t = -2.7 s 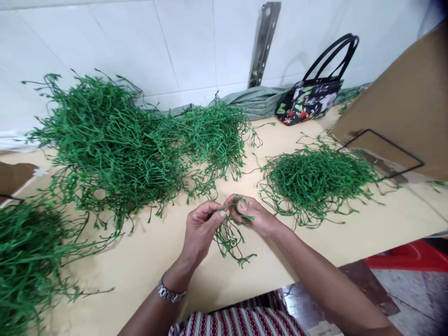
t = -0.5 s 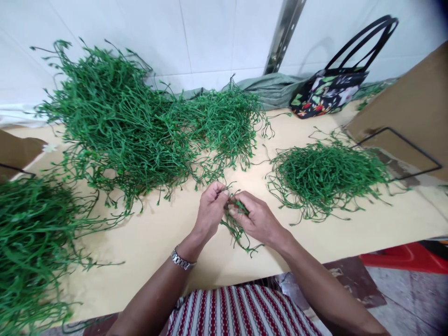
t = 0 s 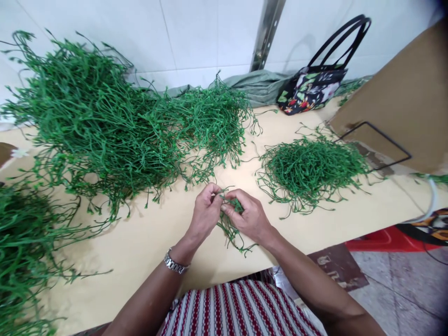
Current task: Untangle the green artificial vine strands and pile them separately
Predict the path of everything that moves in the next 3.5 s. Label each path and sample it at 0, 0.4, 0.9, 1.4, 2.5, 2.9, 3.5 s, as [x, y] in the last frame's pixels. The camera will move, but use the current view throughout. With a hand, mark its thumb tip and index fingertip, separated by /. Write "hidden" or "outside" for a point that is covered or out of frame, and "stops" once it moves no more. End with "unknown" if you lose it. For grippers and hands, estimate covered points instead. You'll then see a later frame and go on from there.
tangled green vine bunch: [231, 220] [229, 222] [230, 222] [228, 229] [233, 227] [232, 225] [229, 217]
left hand: [225, 196]/[221, 198] [226, 193]/[221, 197] [221, 192]/[217, 196] [228, 194]/[221, 199] [233, 197]/[226, 203] [230, 196]/[228, 201] [224, 213]/[223, 219]
right hand: [225, 205]/[224, 200] [235, 206]/[233, 207] [231, 210]/[223, 207] [230, 208]/[228, 210] [231, 215]/[228, 219] [238, 214]/[232, 216] [237, 216]/[228, 217]

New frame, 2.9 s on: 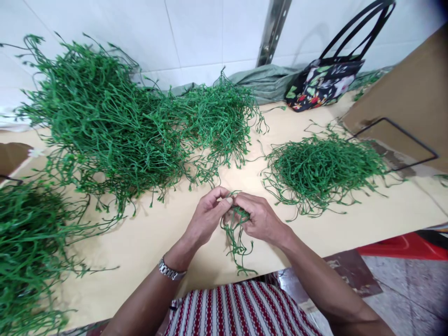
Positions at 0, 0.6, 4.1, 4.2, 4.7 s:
tangled green vine bunch: [236, 227] [233, 218] [212, 229] [208, 233] [211, 235]
left hand: [234, 198]/[231, 203] [228, 214]/[226, 220] [221, 202]/[219, 203] [217, 204]/[217, 204] [213, 209]/[217, 209]
right hand: [242, 216]/[236, 217] [241, 217]/[232, 219] [398, 135]/[384, 115] [271, 182]/[264, 181] [220, 200]/[217, 204]

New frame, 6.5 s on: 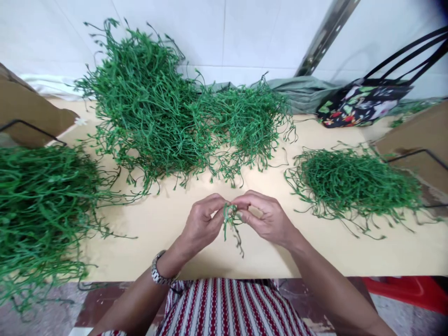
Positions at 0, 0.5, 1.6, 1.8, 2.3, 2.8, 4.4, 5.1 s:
tangled green vine bunch: [232, 218] [237, 220] [236, 216] [240, 222] [243, 222] [237, 221] [243, 264] [244, 256]
left hand: [231, 208]/[234, 217] [232, 211]/[234, 218] [228, 212]/[234, 213] [228, 213]/[234, 218] [227, 217]/[232, 222] [236, 216]/[233, 220] [249, 259]/[233, 260] [234, 244]/[229, 249]
right hand: [239, 212]/[231, 206] [237, 223]/[242, 218] [233, 220]/[236, 214] [236, 222]/[237, 214] [243, 220]/[239, 219] [241, 218]/[237, 214] [258, 271]/[253, 269] [248, 249]/[262, 255]

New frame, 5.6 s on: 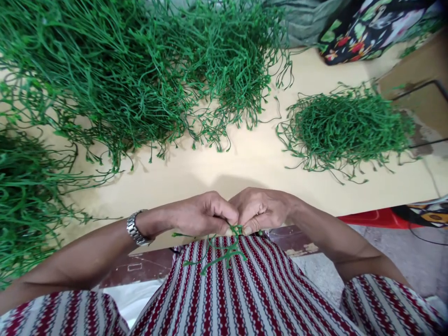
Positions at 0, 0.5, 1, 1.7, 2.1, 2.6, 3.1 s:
tangled green vine bunch: [231, 239] [214, 193] [218, 183] [214, 183] [214, 183] [218, 162] [222, 182]
left hand: [230, 237]/[216, 244] [225, 193]/[218, 199] [226, 181]/[221, 185] [227, 177]/[228, 179] [228, 171]/[222, 174] [223, 157]/[220, 166] [224, 169]/[229, 165]

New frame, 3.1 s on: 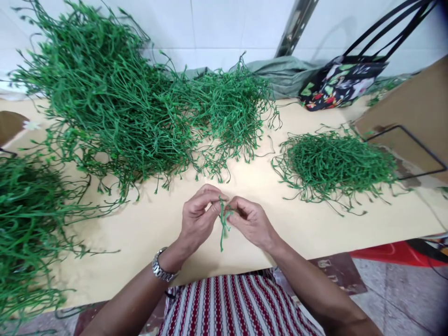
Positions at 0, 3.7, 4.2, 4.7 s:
green vine clump: hidden [226, 88] [225, 60] [223, 127]
right hand: [225, 213]/[229, 218] [232, 58]/[223, 57] outside [250, 65]/[225, 74]

